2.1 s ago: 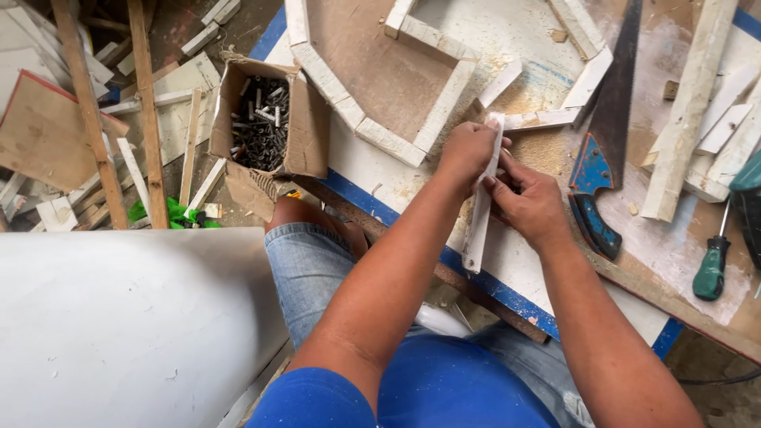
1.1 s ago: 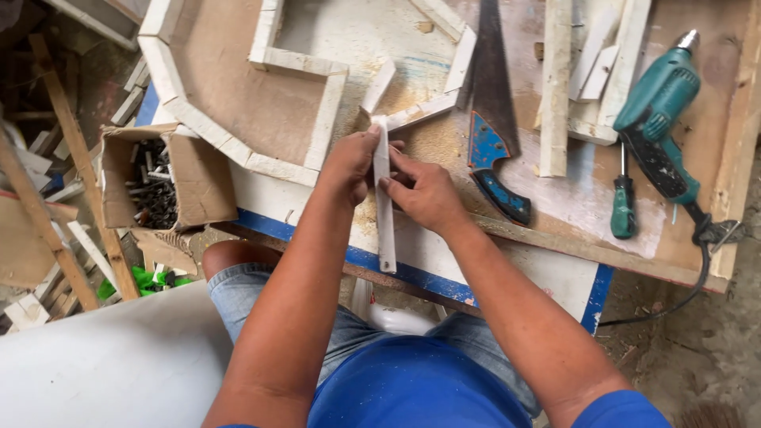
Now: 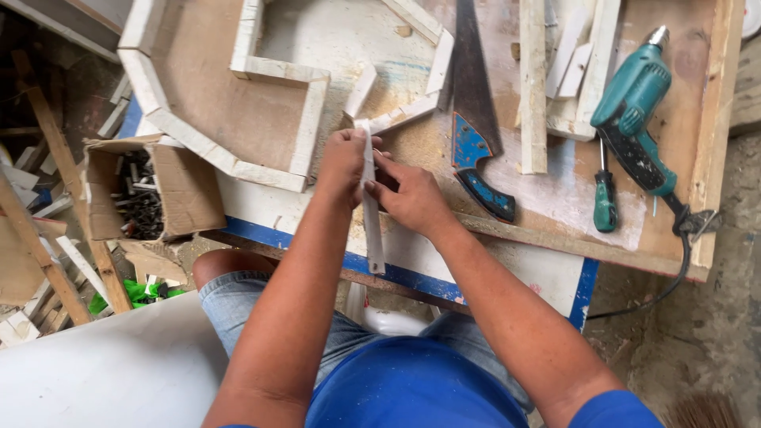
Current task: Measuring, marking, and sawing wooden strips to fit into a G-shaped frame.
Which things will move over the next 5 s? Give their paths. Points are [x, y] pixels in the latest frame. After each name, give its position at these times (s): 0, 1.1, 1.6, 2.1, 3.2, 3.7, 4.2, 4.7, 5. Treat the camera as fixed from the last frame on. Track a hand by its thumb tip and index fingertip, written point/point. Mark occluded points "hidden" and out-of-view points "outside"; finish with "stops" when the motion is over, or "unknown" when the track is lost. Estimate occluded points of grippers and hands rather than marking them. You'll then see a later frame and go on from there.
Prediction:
hand saw with blue handle: [474, 105] [474, 105] [474, 105] [474, 105] [602, 185] [574, 286] [555, 243] [514, 241] [538, 232]
right hand: [366, 187]/[372, 154] [363, 183]/[366, 151] [362, 185]/[365, 152] [382, 174]/[364, 154] [662, 283]/[682, 225] [684, 327]/[654, 279] [664, 263]/[612, 239] [649, 266]/[602, 242] [682, 270]/[652, 253]

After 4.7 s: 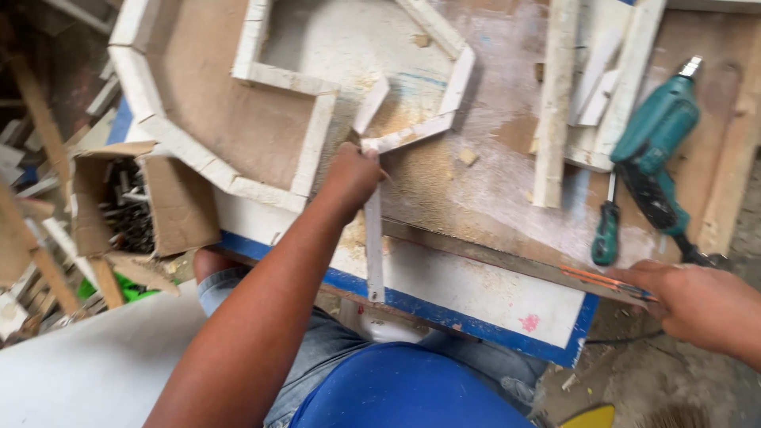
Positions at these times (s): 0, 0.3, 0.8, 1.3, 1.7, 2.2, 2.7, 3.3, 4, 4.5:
hand saw with blue handle: [523, 259] [549, 250] [522, 244] [524, 241] [520, 237] [528, 232] [530, 234] [524, 239] [518, 241] [513, 239]
right hand: [666, 302]/[617, 271] [699, 307]/[668, 286] [655, 281]/[621, 261] [650, 280]/[622, 259] [634, 273]/[604, 250] [632, 258]/[604, 238] [636, 263]/[606, 247] [637, 270]/[608, 254] stops

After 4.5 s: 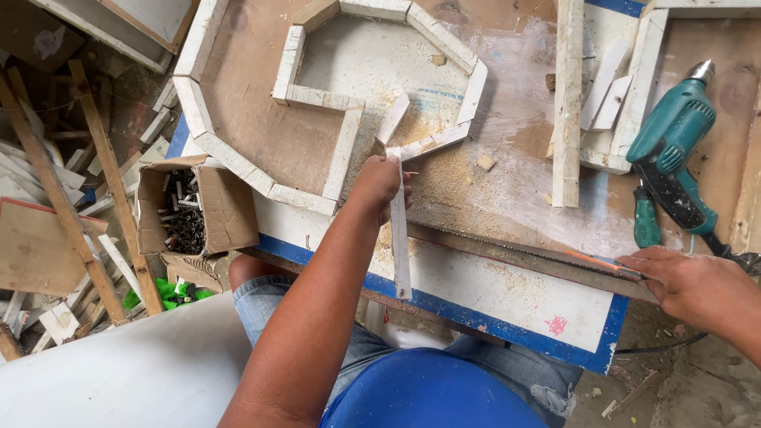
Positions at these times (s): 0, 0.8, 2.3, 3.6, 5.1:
white wooden strip: [398, 224] [398, 222] [386, 237] [220, 313] [361, 133]
hand saw with blue handle: [535, 248] [535, 248] [541, 249] [561, 233] [477, 289]
left hand: [390, 158]/[394, 161] [388, 159]/[395, 161] [385, 164]/[391, 166] outside/[94, 355] [252, 124]/[260, 139]
right hand: [662, 280]/[628, 260] [661, 276]/[627, 261] [685, 296]/[648, 268] [744, 322]/outside outside/[570, 393]

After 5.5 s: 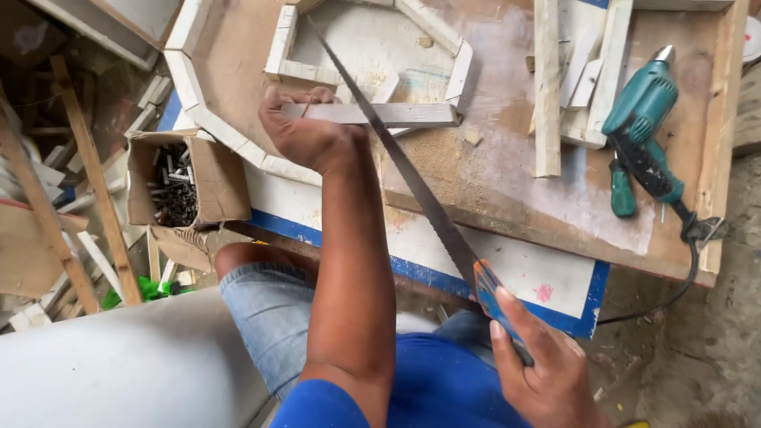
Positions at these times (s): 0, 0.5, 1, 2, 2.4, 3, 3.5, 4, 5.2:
white wooden strip: [369, 114] [420, 209] [432, 210] [376, 145] [371, 135] [358, 117] [362, 113] [368, 100] [373, 100]
hand saw with blue handle: [434, 212] [507, 150] [487, 169] [460, 202] [477, 186] [485, 163] [473, 150] [469, 149] [457, 149]
left hand: [268, 97]/[280, 111] [308, 136]/[375, 144] [352, 170]/[413, 158] [336, 140]/[343, 140] [380, 131]/[370, 128] [412, 121]/[399, 118] [397, 84]/[390, 95] [399, 120]/[405, 100] [419, 129]/[404, 104]
right hand: [495, 332]/[505, 295] [491, 265]/[538, 211] [469, 289]/[521, 240] [490, 308]/[508, 273] [492, 314]/[523, 272] [506, 276]/[531, 231] [501, 252]/[528, 203] [499, 249]/[521, 203] [476, 239]/[496, 194]

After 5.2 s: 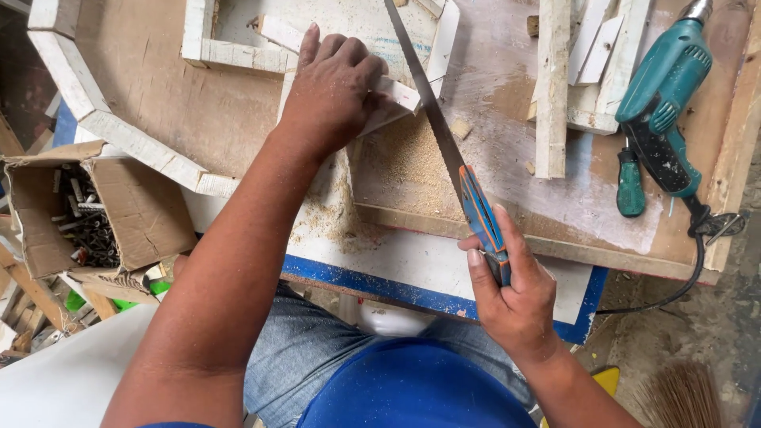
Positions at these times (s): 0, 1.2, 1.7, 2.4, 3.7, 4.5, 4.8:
white wooden strip: [339, 65] [342, 67] [344, 48] [319, 72] [310, 67] [313, 56] [313, 57]
hand saw with blue handle: [448, 145] [440, 146] [454, 133] [431, 136] [416, 133] [408, 125] [407, 129]
left hand: [399, 103]/[379, 70] [393, 87]/[388, 63] [409, 73]/[386, 62] [375, 86]/[359, 85] [382, 90]/[354, 69] [381, 79]/[351, 62] [378, 76]/[353, 60]
right hand: [471, 256]/[498, 206] [463, 246]/[484, 204] [472, 246]/[501, 200] [457, 242]/[480, 196] [453, 229]/[469, 187] [432, 230]/[449, 176] [432, 231]/[447, 180]

